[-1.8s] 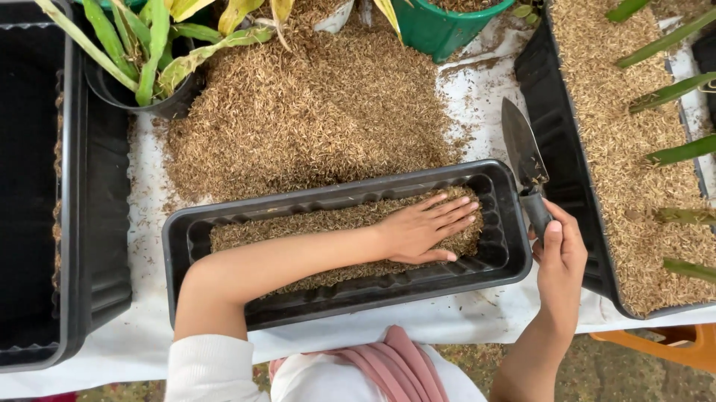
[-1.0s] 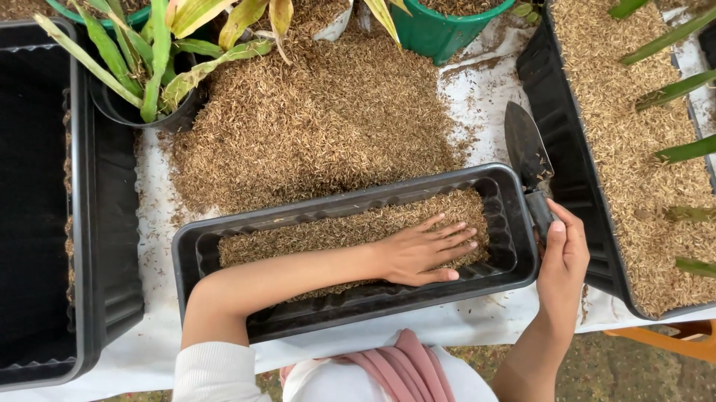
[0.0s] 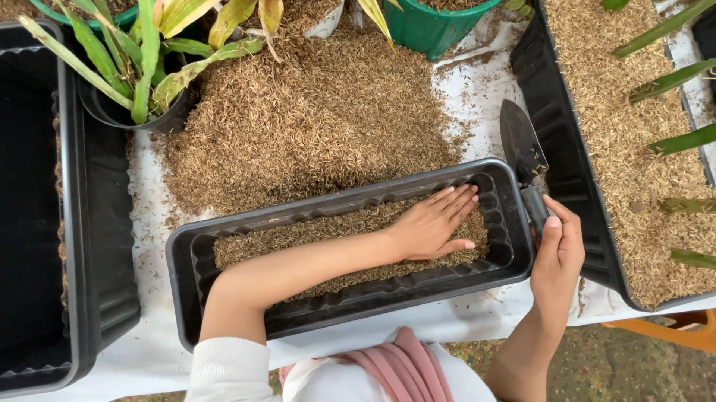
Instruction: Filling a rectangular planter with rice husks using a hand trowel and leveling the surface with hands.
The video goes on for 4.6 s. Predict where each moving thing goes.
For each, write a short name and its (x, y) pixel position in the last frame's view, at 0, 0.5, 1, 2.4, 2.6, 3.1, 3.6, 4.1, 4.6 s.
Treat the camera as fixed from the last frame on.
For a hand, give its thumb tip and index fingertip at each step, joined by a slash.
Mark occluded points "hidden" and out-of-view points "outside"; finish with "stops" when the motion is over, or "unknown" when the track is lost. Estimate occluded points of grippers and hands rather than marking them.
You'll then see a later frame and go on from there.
left hand: (471, 243)/(473, 194) (449, 270)/(473, 235) (458, 270)/(482, 248) (387, 278)/(408, 250) (397, 262)/(420, 229) (416, 249)/(435, 215) (424, 265)/(454, 242) (443, 258)/(470, 239) (453, 234)/(469, 199)

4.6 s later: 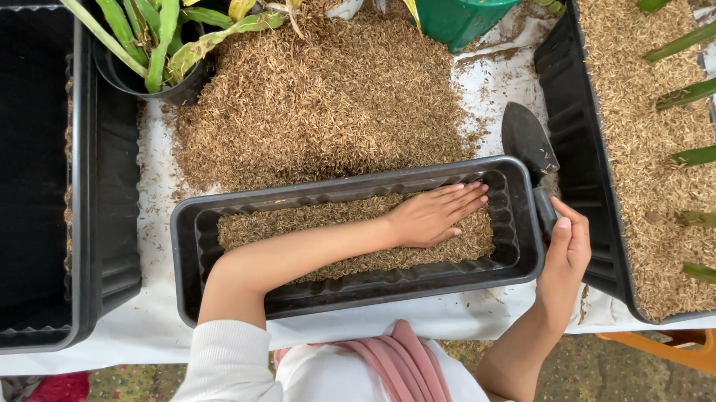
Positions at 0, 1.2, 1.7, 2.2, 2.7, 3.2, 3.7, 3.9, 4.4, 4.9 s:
black hand trowel: (535, 168) (474, 146) stops
left hand: (463, 230)/(482, 196) (305, 155)/(325, 150) (306, 159)/(322, 155) (302, 158)/(320, 150) (298, 155)/(317, 148) (302, 157)/(320, 150) (297, 153)/(315, 147) stops
right hand: (563, 221)/(552, 202) (327, 274)/(301, 251) (338, 251)/(312, 233) (342, 267)/(314, 237) (341, 280)/(309, 259) (343, 267)/(309, 246) (289, 272)/(268, 240) (290, 288)/(268, 263) (271, 299)/(244, 284) (240, 280)/(234, 244)

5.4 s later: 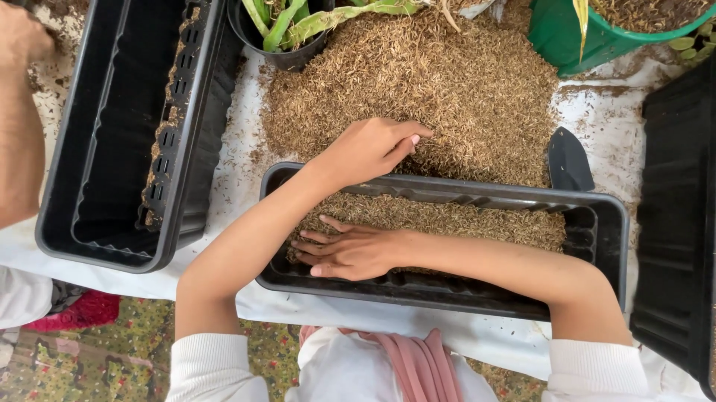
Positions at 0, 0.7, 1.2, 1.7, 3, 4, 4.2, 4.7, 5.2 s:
right hand: (316, 273)/(305, 259) (310, 251)/(308, 210) (318, 273)/(305, 232) (324, 279)/(307, 259) (364, 268)/(339, 234) (384, 285)/(379, 258) (383, 270)/(380, 238) (351, 261)/(339, 207) (309, 251)/(305, 210)

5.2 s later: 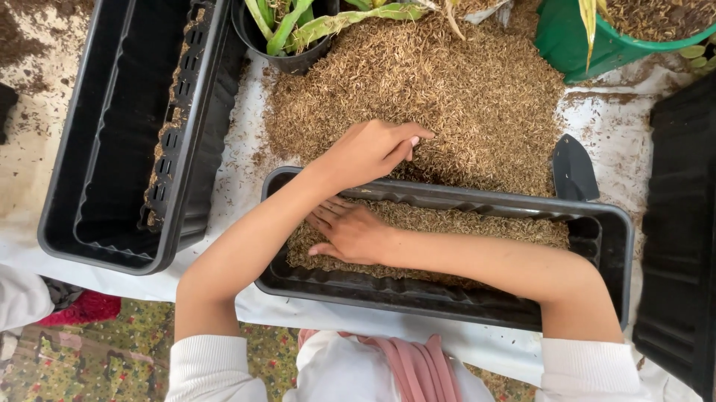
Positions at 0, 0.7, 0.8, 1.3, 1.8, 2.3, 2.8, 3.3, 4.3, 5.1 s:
left hand: (406, 140)/(429, 135) (408, 140)/(430, 138) (407, 142)/(430, 139) (409, 144)/(431, 142) (410, 145)/(432, 142) (411, 146)/(431, 143) (414, 149)/(432, 149) (415, 148)/(435, 147) (449, 207)/(492, 206) (488, 282)/(521, 263)
right hand: (311, 254)/(309, 214) (312, 284)/(300, 260) (317, 281)/(305, 260) (351, 292)/(333, 264) (385, 286)/(363, 260) (397, 285)/(378, 251) (417, 270)/(400, 233) (434, 303)/(417, 272) (557, 268)/(505, 240) (704, 241)/(685, 232)

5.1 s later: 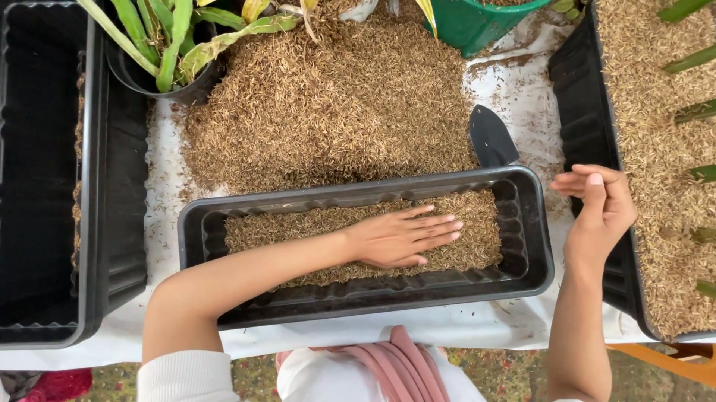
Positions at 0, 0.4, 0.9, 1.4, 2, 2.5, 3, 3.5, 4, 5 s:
black hand trowel: (496, 148) (496, 148) (496, 148) (496, 148) (521, 116) (439, 98) (437, 96) (493, 96) (410, 196) (371, 232)
left hand: (426, 263)/(454, 236) (462, 241)/(486, 211) (470, 254)/(499, 230) (464, 267)/(497, 256) (452, 226)/(502, 234) (351, 179)/(378, 163) (309, 145)/(339, 119) (334, 142)/(355, 124) (280, 117)/(295, 95) (333, 179)/(340, 179)
right hand: (596, 174)/(580, 170) (579, 178)/(565, 172) (567, 182)/(558, 172) (535, 163)/(526, 158) (526, 154)/(542, 138) (449, 111)/(450, 95) (470, 113)/(466, 97) (523, 125)/(530, 99) (456, 214)/(452, 184) (426, 237)/(413, 210)

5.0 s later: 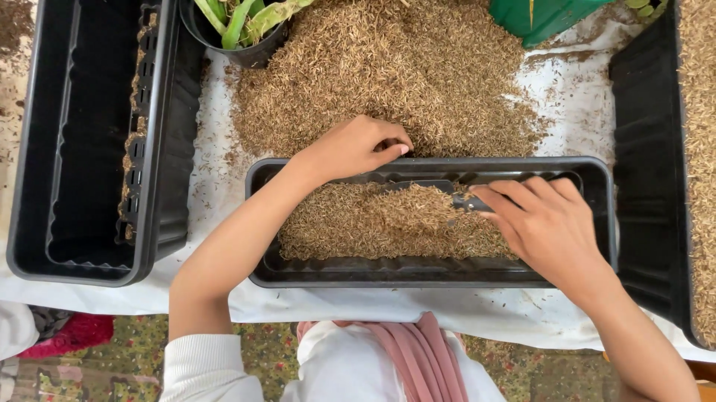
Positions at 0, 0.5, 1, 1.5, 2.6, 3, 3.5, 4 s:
black hand trowel: (436, 201) (610, 118) (611, 122) (505, 139) (559, 94) (491, 183) (467, 208) (611, 101)
left hand: (399, 147)/(403, 149) (403, 162)/(401, 161) (385, 167)/(385, 159) (383, 160)/(391, 159) (398, 157)/(401, 154) (387, 136)/(392, 135) (388, 140)/(393, 141) (392, 160)/(403, 152)
right hand: (491, 212)/(482, 184) (633, 170)/(656, 140) (606, 169)/(627, 143) (509, 153)/(513, 131) (595, 127)/(598, 97) (543, 206)/(531, 175) (528, 226)/(503, 197) (634, 157)/(651, 125)

